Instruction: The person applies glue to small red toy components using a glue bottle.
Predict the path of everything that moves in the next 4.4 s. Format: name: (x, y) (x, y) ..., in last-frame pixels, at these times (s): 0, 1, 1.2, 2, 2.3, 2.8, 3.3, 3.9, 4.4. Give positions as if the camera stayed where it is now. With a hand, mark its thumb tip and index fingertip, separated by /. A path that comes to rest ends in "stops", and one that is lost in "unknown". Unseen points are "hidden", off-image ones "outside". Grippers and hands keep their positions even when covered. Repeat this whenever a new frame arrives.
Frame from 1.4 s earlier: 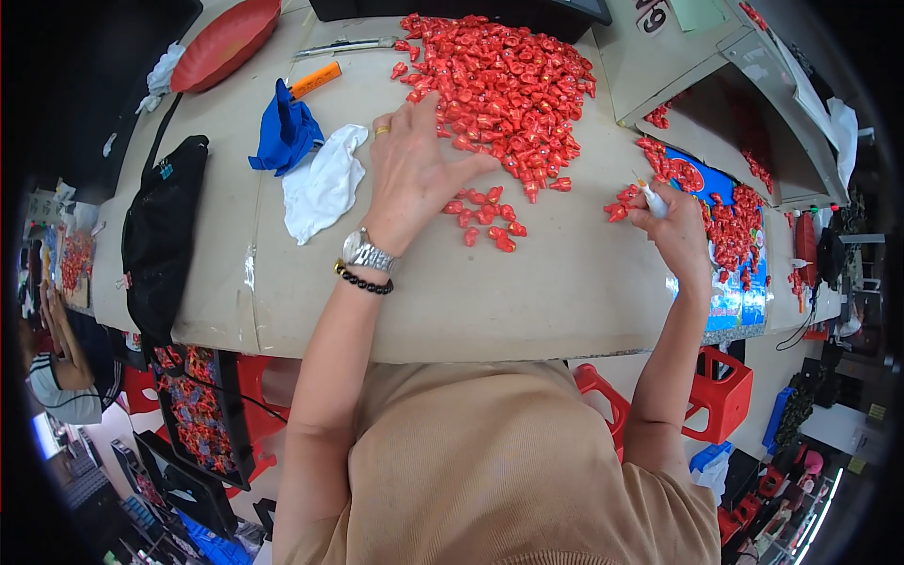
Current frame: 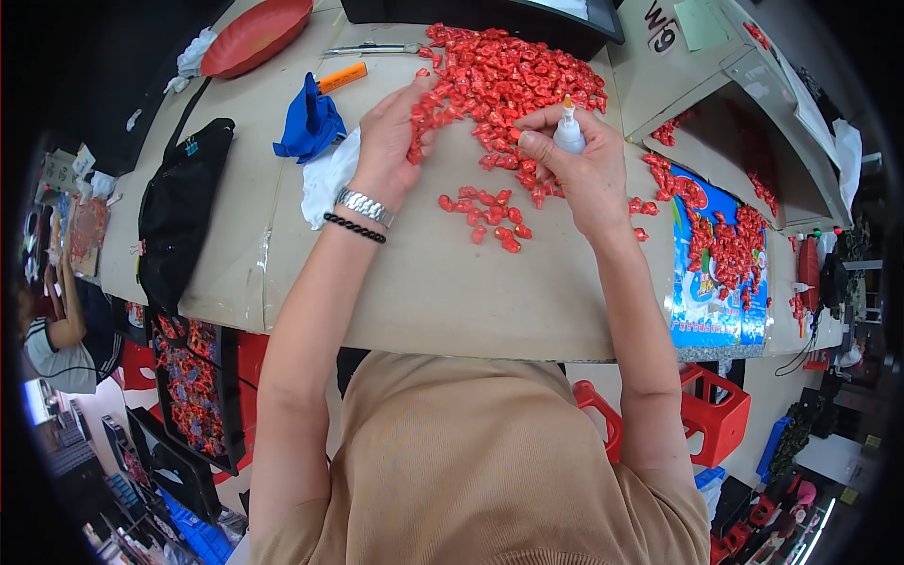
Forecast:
white glue bottle with orange tip: (569, 131) (548, 149) (543, 149) (559, 151) (573, 158) (559, 168) (556, 169) (562, 164) (570, 164)
handful of red toy parts: (418, 134) (429, 160) (429, 162) (440, 191) (456, 205) (462, 208) (464, 208) (459, 205) (457, 204)
small red toy head piece: hidden hidden hidden (457, 137) (471, 152) (475, 156) (476, 158) (479, 155) (479, 151)
left hand: (428, 87)/(437, 90) (424, 104)/(444, 104) (431, 102)/(442, 98) (432, 134)/(457, 134) (444, 142)/(477, 152) (448, 142)/(485, 160) (451, 142)/(488, 165) (451, 145)/(483, 155) (457, 148)/(478, 147)
right hand: (524, 138)/(524, 130) (533, 166)/(535, 128) (527, 165)/(535, 133) (549, 161)/(567, 133) (568, 165)/(581, 142) (547, 177)/(564, 154) (541, 179)/(558, 156) (548, 176)/(569, 156) (556, 171)/(577, 155)

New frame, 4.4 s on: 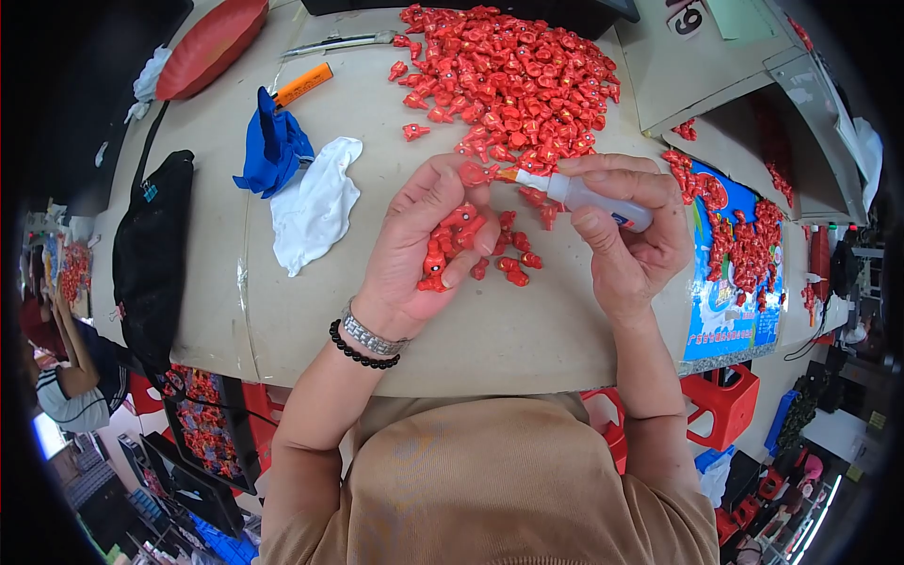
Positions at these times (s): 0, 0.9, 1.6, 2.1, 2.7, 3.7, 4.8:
white glue bottle with orange tip: (590, 199) (590, 197) (593, 184) (585, 185) (578, 192) (582, 191) (542, 184)
handful of red toy parts: (449, 244) (446, 244) (444, 242) (445, 244) (444, 243) (455, 248) (350, 189)
small red toy head piece: (472, 174) (471, 171) (461, 168) (462, 172) (460, 169) (478, 181) (337, 116)
left hand: (443, 173)/(470, 168) (449, 172)/(464, 157) (440, 172)/(463, 161) (438, 173)/(462, 164) (440, 171)/(459, 160) (451, 179)/(474, 172) (311, 126)/(344, 121)
right hand: (573, 209)/(600, 185) (572, 205)/(598, 182) (590, 191)/(606, 166) (582, 189)/(597, 165) (575, 197)/(588, 170) (578, 195)/(592, 168) (497, 208)/(513, 170)

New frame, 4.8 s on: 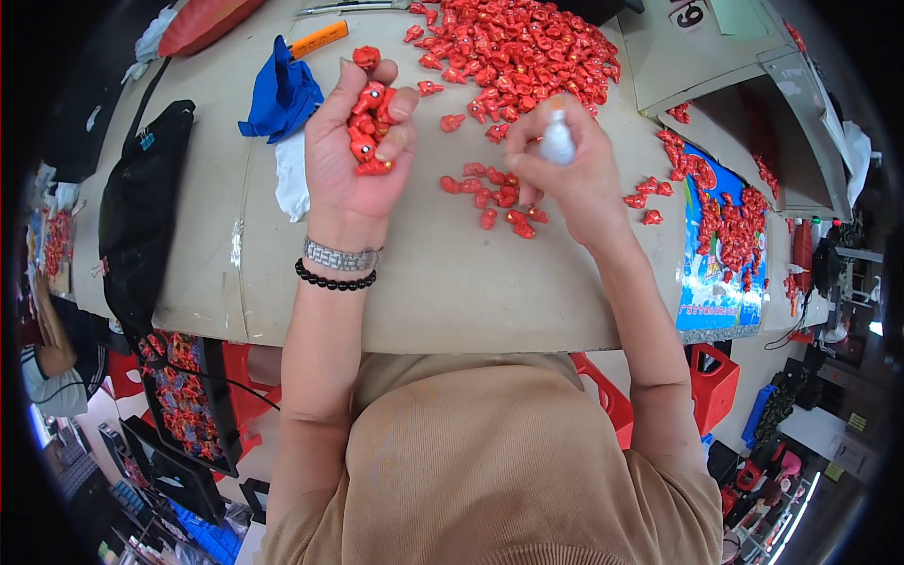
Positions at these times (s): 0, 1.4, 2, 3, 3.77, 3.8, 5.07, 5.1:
white glue bottle with orange tip: (557, 140) (606, 126) (611, 134) (598, 143) (581, 149) (581, 150) (590, 164) (593, 162)
handful of red toy parts: (369, 130) (465, 187) (481, 197) (491, 201) (481, 197) (481, 198) (479, 183) (478, 182)
small red toy head piece: (366, 58) (499, 123) (520, 136) (533, 158) (523, 158) (522, 158) (519, 132) (520, 132)
small red toy body piece: hidden (553, 118) (551, 134) (544, 155) (532, 153) (531, 154) (539, 139) (541, 138)
left hand: (338, 65)/(372, 63) (473, 115)/(490, 117) (496, 127)/(507, 136) (524, 155)/(521, 161) (515, 150)/(505, 163) (515, 150)/(506, 163) (509, 138)/(511, 121) (510, 139)/(512, 122)
right hand: (512, 159)/(530, 125) (549, 128)/(547, 97) (553, 130)/(559, 123) (543, 152)/(553, 146) (524, 152)/(542, 151) (523, 152)/(541, 152) (527, 154)/(556, 132) (527, 154)/(558, 131)

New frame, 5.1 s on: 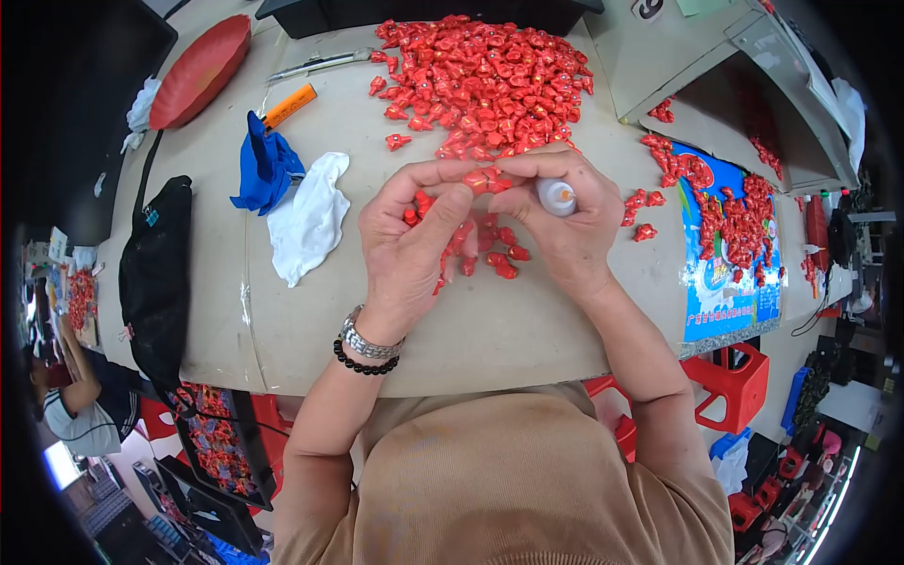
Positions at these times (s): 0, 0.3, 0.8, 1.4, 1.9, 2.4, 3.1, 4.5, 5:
white glue bottle with orange tip: (557, 196) (554, 206) (552, 209) (550, 207) (556, 199) (554, 201) (544, 193) (694, 163) (553, 158)
handful of red toy parts: (444, 237) (425, 225) (424, 237) (425, 235) (459, 253) (454, 258) (450, 253) (434, 246) (423, 243)
small red toy head piece: (477, 179) (481, 188) (482, 197) (483, 196) (486, 193) (485, 197) (477, 195) hidden hidden
small red toy body piece: (500, 181) (498, 189) (494, 197) (496, 195) (498, 195) (495, 199) (487, 197) hidden hidden
left hand: (466, 190)/(470, 170) (463, 202)/(465, 186) (464, 205)/(468, 197) (469, 205)/(473, 198) (471, 198)/(476, 189) (472, 200)/(472, 197) (457, 193)/(471, 186) (429, 173)/(453, 178) (408, 171)/(437, 167)
right hand: (491, 199)/(514, 171) (488, 209)/(504, 183) (479, 218)/(504, 194) (478, 217)/(504, 192) (490, 209)/(502, 187) (489, 212)/(503, 192) (489, 208)/(494, 187) (663, 170)/(673, 134) (539, 181)/(555, 141)

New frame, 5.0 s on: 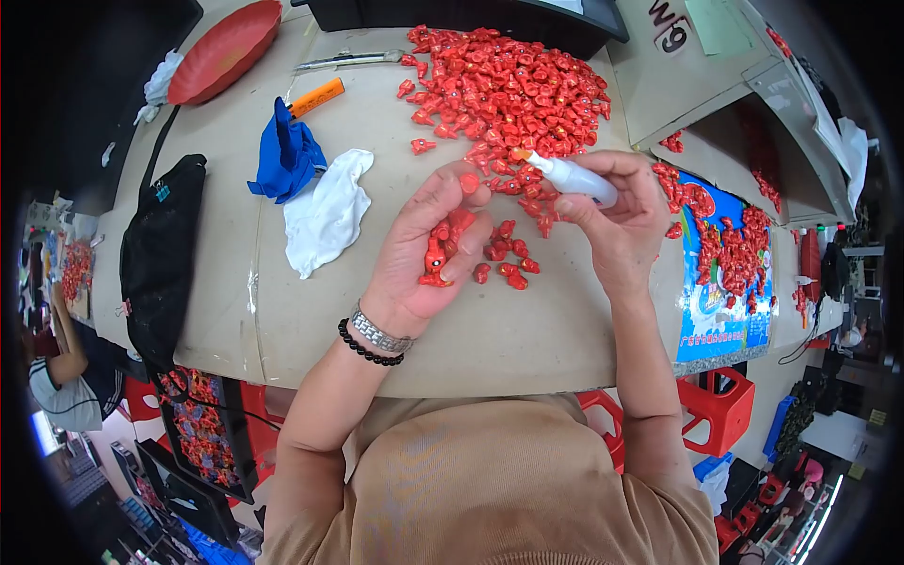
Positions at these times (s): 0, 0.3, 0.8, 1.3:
white glue bottle with orange tip: (575, 178) (567, 195) (556, 200) (554, 200)
left hand: (436, 175)/(465, 175) (435, 175)/(470, 179) (435, 178)/(475, 190) (440, 182)/(476, 192)
right hand: (559, 198)/(578, 162) (570, 208)/(578, 182) (563, 211)/(564, 189) (565, 211)/(563, 191)

